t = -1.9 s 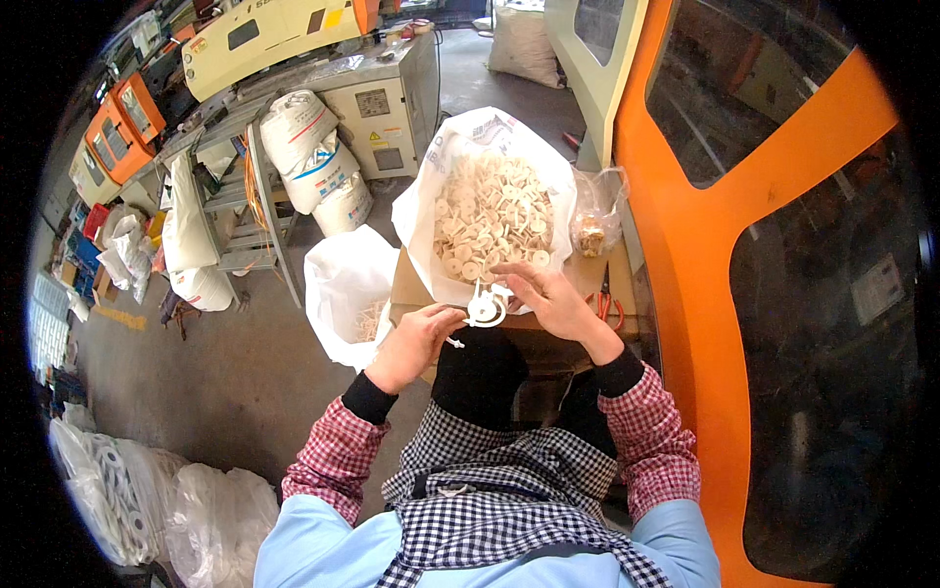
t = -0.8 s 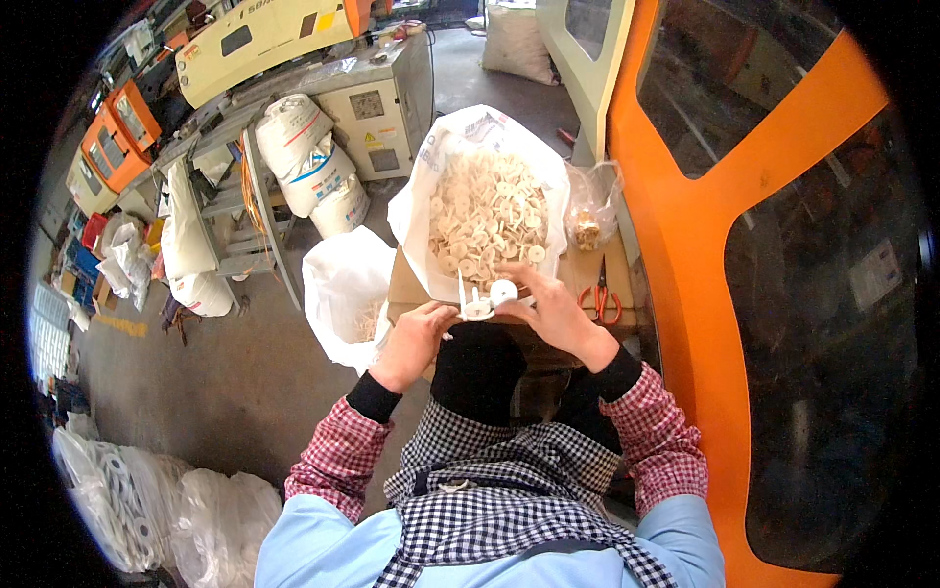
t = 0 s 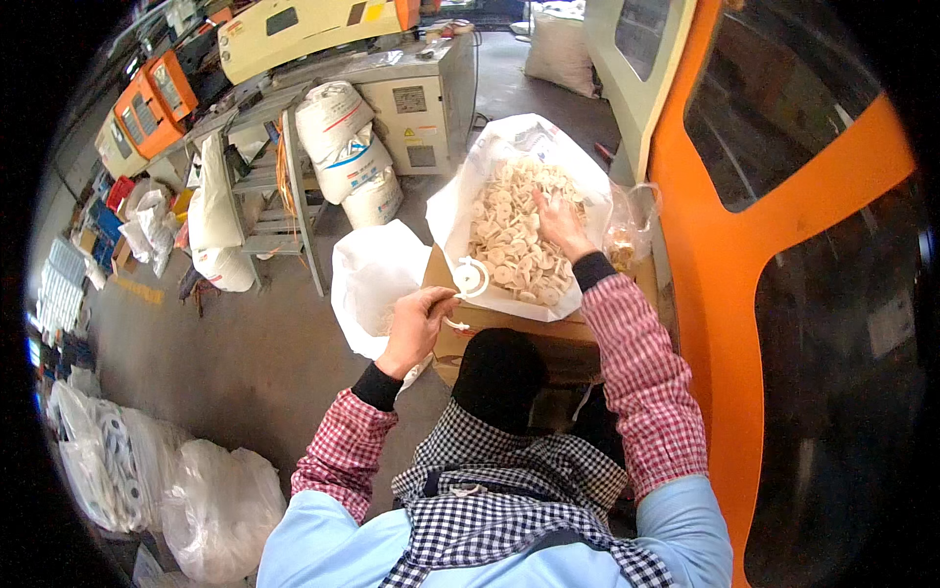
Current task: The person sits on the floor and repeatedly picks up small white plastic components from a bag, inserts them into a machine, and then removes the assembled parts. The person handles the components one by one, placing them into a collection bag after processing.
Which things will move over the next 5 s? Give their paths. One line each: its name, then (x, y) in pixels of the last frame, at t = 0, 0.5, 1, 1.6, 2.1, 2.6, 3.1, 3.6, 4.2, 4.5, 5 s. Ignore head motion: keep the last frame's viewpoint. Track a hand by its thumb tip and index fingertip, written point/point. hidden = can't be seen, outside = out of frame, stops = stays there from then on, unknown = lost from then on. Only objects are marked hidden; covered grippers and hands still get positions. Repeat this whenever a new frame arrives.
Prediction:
white plastic runner: (458, 295) (484, 337) (487, 332) (464, 356) hidden hidden hidden hidden hidden hidden hidden
white plastic wheel: (468, 276) (498, 349) (497, 368) (516, 245) hidden hidden hidden hidden hidden hidden hidden
orange sliding machine door: (805, 301) (805, 301) (805, 301) (805, 301) (805, 301) (805, 301) (874, 373) (855, 219) (810, 129) (819, 154) hidden
left hand: (452, 305)/(455, 292) (472, 334)/(475, 317) (471, 343)/(476, 351) (435, 359)/(438, 345) (407, 303)/(395, 284) (627, 440)/(640, 439) (615, 425)/(621, 424) (629, 468)/(643, 466) (709, 495)/(718, 495) (723, 497)/(728, 496) (734, 503)/(733, 502)
right hand: (532, 208)/(537, 199) (503, 344)/(495, 336) (492, 361)/(485, 353) (525, 243)/(530, 262) (582, 356)/(583, 353) unknown

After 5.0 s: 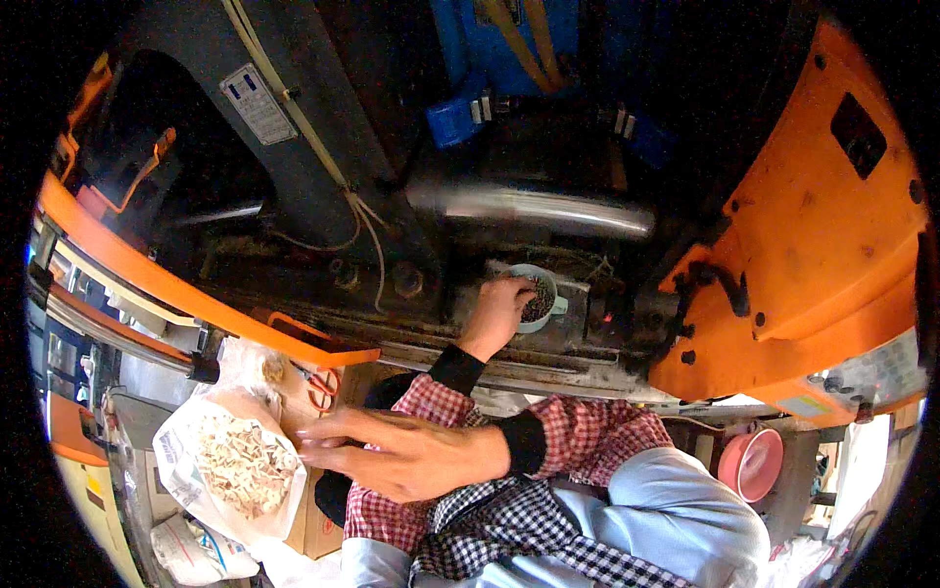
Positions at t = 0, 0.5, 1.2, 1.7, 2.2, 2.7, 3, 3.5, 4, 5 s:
white plastic runner with wheels: hidden hidden hidden hidden outside outside outside outside outside (336, 418)
handful of small metal pins: (524, 297) (499, 297) (488, 328) (423, 426) (414, 430) (409, 425) (404, 428) (402, 436) hidden hidden
left hand: (525, 291)/(526, 290) (495, 276)/(514, 278) (482, 335)/(487, 320) (415, 412)/(429, 418) (406, 414)/(417, 425) (398, 415)/(408, 412) (394, 413)/(406, 416) (395, 420)/(405, 418) (392, 423)/(405, 424) (336, 434)/(327, 435)
right hand: (353, 466)/(310, 451) (473, 395)/(459, 386) (505, 332)/(503, 321) (428, 425)/(424, 416) (423, 434)/(418, 421) (398, 251)/(394, 240) (455, 33)/(461, 30) outside outside (363, 422)/(342, 391)

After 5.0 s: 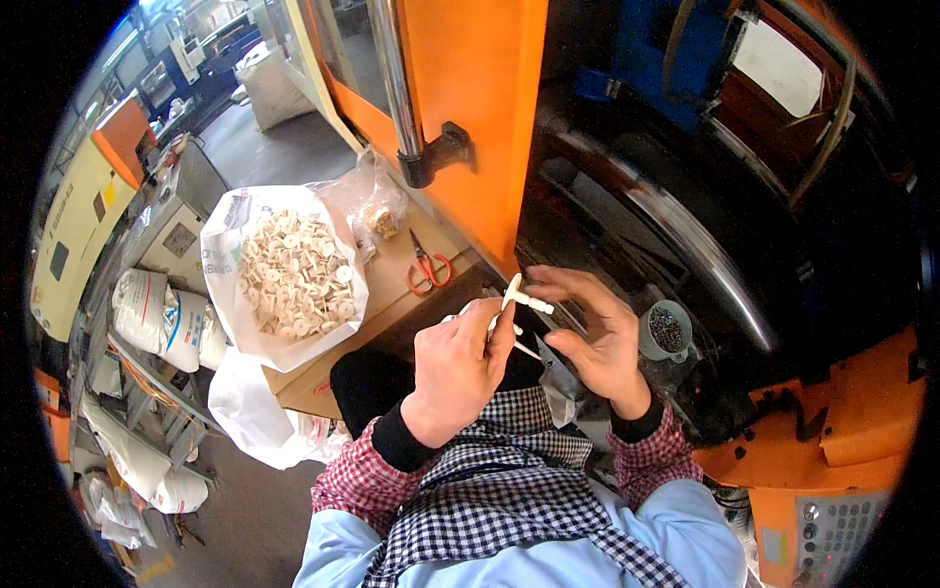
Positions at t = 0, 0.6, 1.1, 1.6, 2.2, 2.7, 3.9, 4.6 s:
white plastic runner with wheels: (511, 304) (463, 322) (297, 277) hidden hidden hidden hidden hidden
handful of small metal pins: hidden hidden hidden (558, 321) (592, 311) (596, 284) (575, 293) (603, 220)
left hand: (505, 318)/(499, 313) (426, 292)/(420, 291) (281, 276)/(284, 289) (538, 280)/(575, 298) (592, 289)/(603, 291) (598, 271)/(607, 278) (582, 280)/(596, 285) (604, 202)/(613, 215)
right hand: (545, 325)/(549, 287) (520, 308)/(516, 275) (535, 323)/(532, 303) (575, 333)/(575, 320) (606, 307)/(614, 298) (646, 236)/(645, 231) (711, 96)/(722, 90) (620, 204)/(621, 193)

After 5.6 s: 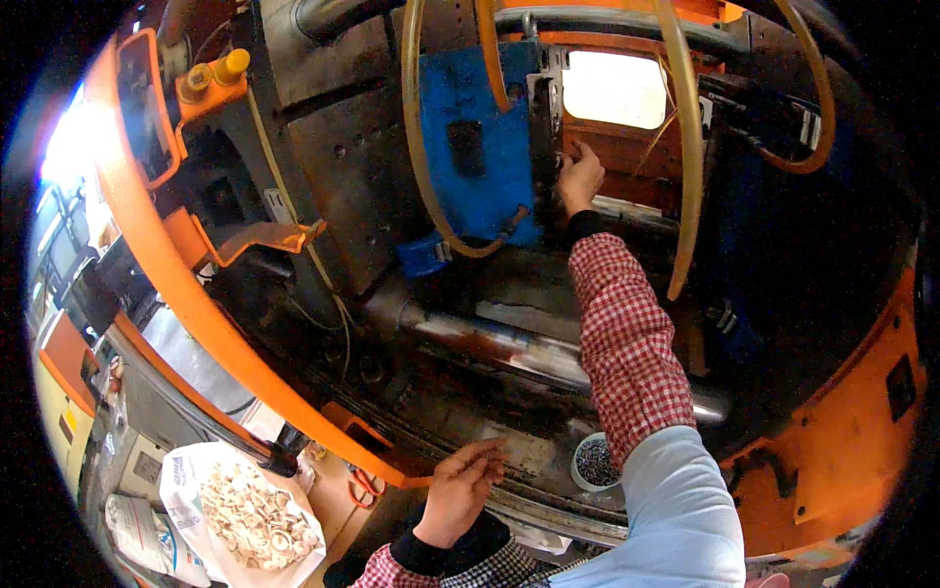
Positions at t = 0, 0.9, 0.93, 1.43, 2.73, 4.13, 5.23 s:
handful of small metal pins: (485, 463) (493, 468) (487, 469) (481, 470) (471, 467) (461, 455) hidden
left hand: (484, 457)/(498, 441) (494, 460)/(505, 450) (496, 461)/(503, 451) (484, 452)/(499, 453) (469, 454)/(484, 446) (443, 437)/(475, 433) (248, 421)/(232, 407)
right hand: (565, 154)/(575, 144) (569, 178)/(581, 154) (577, 182)/(588, 159) (568, 191)/(576, 169) (561, 120)/(567, 123) (468, 446)/(466, 431) (565, 99)/(572, 101)

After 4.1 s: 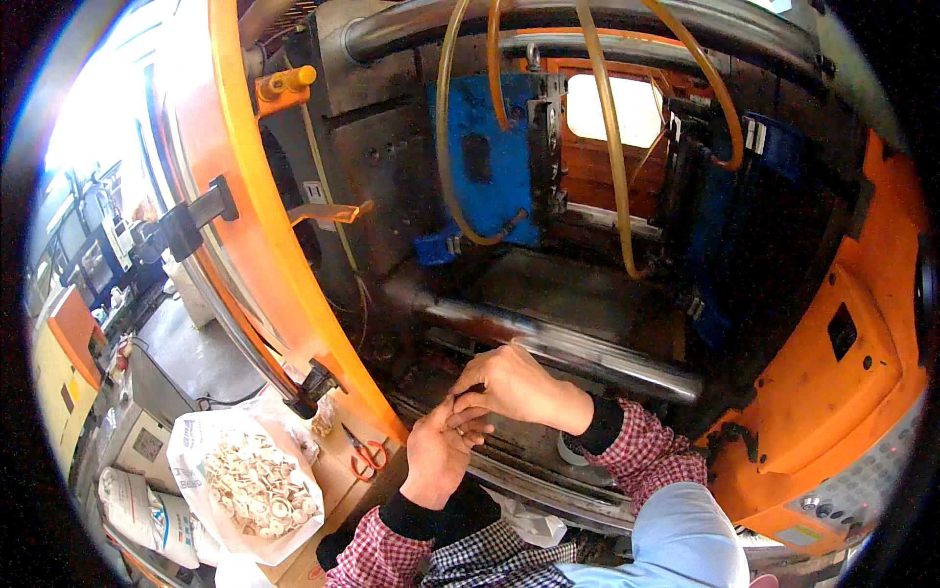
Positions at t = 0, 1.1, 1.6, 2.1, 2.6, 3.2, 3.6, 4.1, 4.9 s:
orange sliding machine door: (206, 206) (192, 212) (188, 214) (205, 192) (237, 216) (376, 344) (407, 367) (333, 369) (333, 369)
left hand: (443, 396)/(470, 395) (274, 373)/(260, 362) (276, 372)/(261, 361) (297, 368)/(278, 355) (377, 413)/(361, 397) (737, 563)/(743, 519) (780, 566)/(785, 527) (375, 543)/(370, 527) (269, 565)/(277, 559)
right hand: (464, 402)/(463, 390) (558, 120)/(563, 122) (553, 123)/(556, 118) (558, 137)/(562, 120) (399, 566)/(403, 560) (444, 580)/(447, 575) (433, 563)/(435, 559) (295, 506)/(289, 490) (287, 530)/(277, 516)

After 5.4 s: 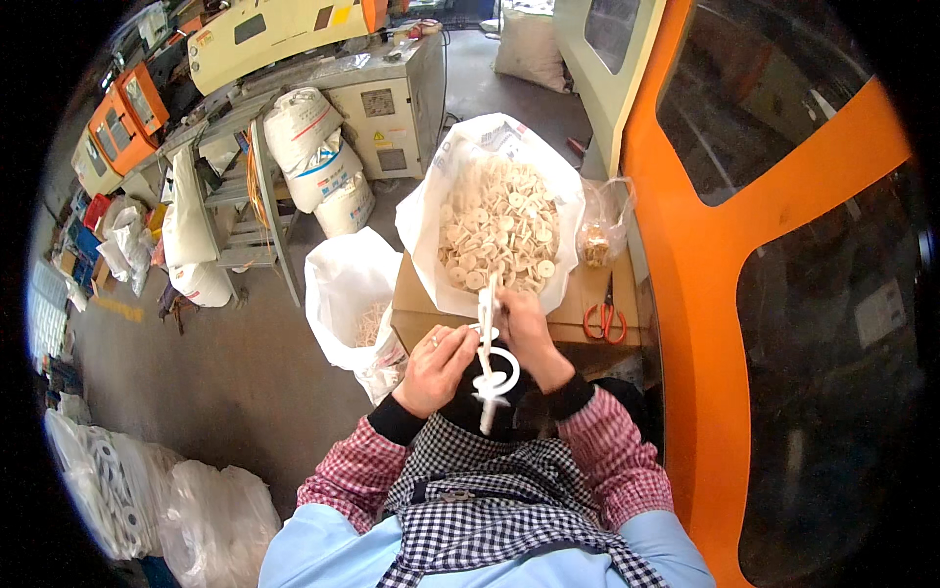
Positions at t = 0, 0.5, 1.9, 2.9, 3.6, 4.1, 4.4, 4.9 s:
white plastic runner with wheels: (489, 357) (455, 285) (459, 344) (340, 281) hidden hidden hidden hidden
white plastic wheel: (492, 397) (444, 267) (474, 323) (487, 232) hidden hidden hidden hidden
white plastic wheel: (489, 338) (464, 312) (515, 270) hidden hidden hidden hidden hidden
clear plastic bag with snack: (604, 225) (604, 225) (604, 225) (604, 225) (591, 230) (597, 230) (609, 237) (537, 362)
left hand: (462, 354)/(470, 331) (451, 298)/(454, 302) (449, 337)/(457, 320) (350, 300)/(341, 293) (412, 402)/(409, 402) (524, 348)/(527, 339) (573, 309)/(571, 306) (545, 380)/(551, 365)
right hand: (501, 284)/(491, 301) (487, 317)/(466, 303) (511, 255)/(501, 276) (492, 238)/(493, 246) (572, 248)/(608, 228) (595, 251)/(614, 242) (596, 264)/(615, 255) (624, 364)/(633, 341)

